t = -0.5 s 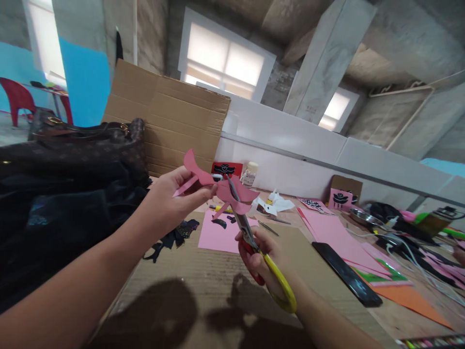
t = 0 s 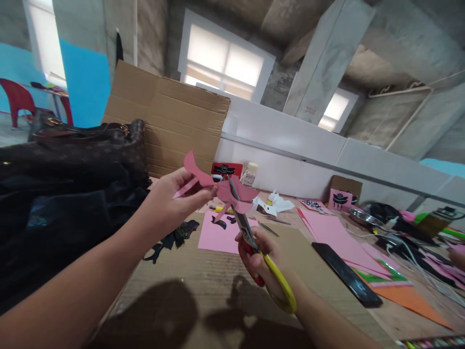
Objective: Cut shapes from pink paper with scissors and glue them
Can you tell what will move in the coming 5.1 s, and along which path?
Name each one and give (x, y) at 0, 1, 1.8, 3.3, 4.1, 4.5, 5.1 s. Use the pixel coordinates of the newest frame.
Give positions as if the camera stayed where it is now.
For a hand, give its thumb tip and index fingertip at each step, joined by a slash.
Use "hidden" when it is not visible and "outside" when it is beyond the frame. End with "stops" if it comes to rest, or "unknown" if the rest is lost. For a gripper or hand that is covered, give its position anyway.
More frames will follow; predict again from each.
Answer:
pink paper cutout: (217, 187) (217, 188) (217, 187) (215, 185) (222, 194) stops
left hand: (218, 190)/(214, 189) (219, 188)/(214, 187) (217, 187)/(211, 188) (217, 184)/(212, 184) (225, 194)/(218, 199) (225, 197)/(220, 201) (227, 199)/(221, 202)
right hand: (251, 258)/(236, 243) (248, 259)/(236, 244) (245, 259)/(236, 244) (238, 255)/(235, 245) (251, 257)/(232, 245) stops

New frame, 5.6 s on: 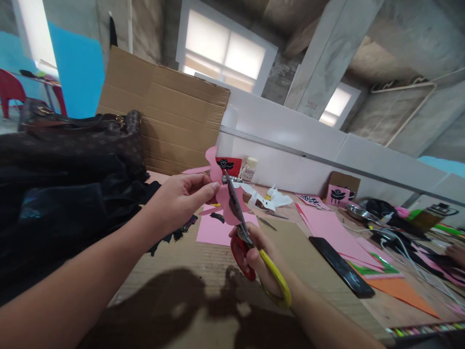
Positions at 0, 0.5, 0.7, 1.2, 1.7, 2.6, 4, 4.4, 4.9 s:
right hand: (249, 251)/(230, 238) (248, 251)/(231, 239) (246, 253)/(231, 239) (245, 253)/(232, 239) (245, 253)/(232, 240) (239, 254)/(231, 239) (240, 253)/(232, 240) (245, 253)/(231, 241) (246, 254)/(231, 241)

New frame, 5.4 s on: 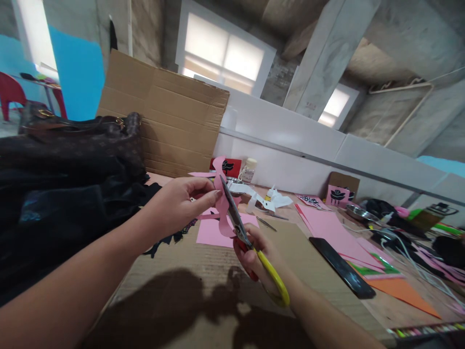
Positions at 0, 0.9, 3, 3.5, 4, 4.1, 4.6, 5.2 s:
scissors with red and yellow handles: (244, 237) (245, 237) (270, 241) stops
pink paper cutout: (221, 195) (222, 194) (173, 253) (173, 257) (214, 282) stops
thin black fabric scrap: hidden hidden hidden hidden (194, 236) (209, 232) stops

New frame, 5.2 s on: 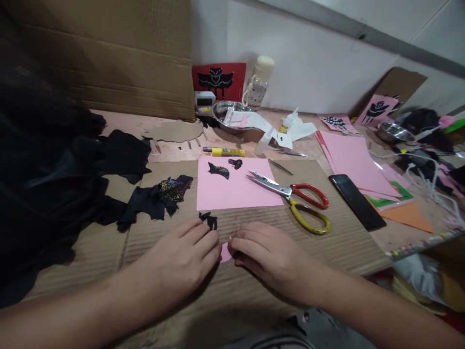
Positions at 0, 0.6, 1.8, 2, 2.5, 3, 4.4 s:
pink paper cutout: (225, 252) (222, 251) (237, 247) (231, 246) (240, 234) (241, 234) (234, 235)
thin black fabric scrap: (209, 221) (209, 221) (209, 221) (209, 221) (213, 224) (203, 217) (214, 234)
left hand: (213, 254)/(219, 253) (201, 277)/(210, 267) (221, 260)/(223, 248) (223, 248)/(220, 262) (206, 234)/(210, 237) (231, 299)/(241, 271) (212, 236)/(216, 235)
right hand: (235, 260)/(231, 251) (247, 277)/(245, 269) (247, 240)/(239, 242) (235, 244)/(233, 258) (253, 230)/(247, 225) (261, 263)/(254, 247) (249, 270)/(236, 245)

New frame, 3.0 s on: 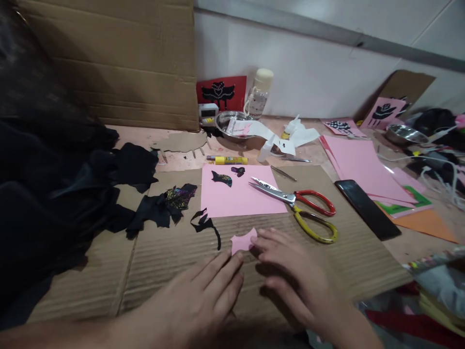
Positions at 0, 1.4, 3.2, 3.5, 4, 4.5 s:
clear glue bottle with yellow label: (265, 150) (265, 150) (265, 150) (265, 150) (273, 153) (398, 316)
thin black fabric scrap: (206, 225) (218, 243) (324, 277) (324, 277) (324, 277) hidden
left hand: (233, 310)/(244, 281) (215, 244)/(220, 243) unknown
right hand: (264, 273)/(256, 256) (252, 281)/(239, 254) (404, 199)/(400, 196) (280, 155)/(281, 142) (272, 142)/(266, 153) (413, 298)/(388, 291)

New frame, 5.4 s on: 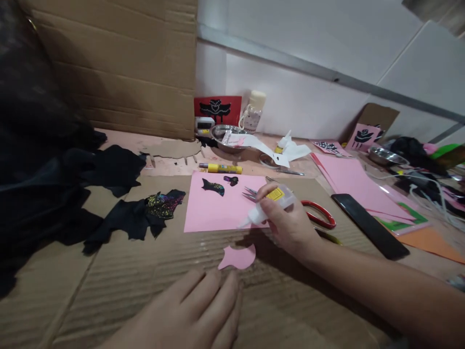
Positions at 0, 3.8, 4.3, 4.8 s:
clear glue bottle with yellow label: (270, 206) (273, 232) (266, 228) (266, 223)
left hand: (232, 308)/(242, 290) (242, 339)/(247, 301) unknown
right hand: (258, 198)/(260, 200) (259, 239)/(252, 240) (252, 234)/(248, 235) (258, 218)/(250, 231)

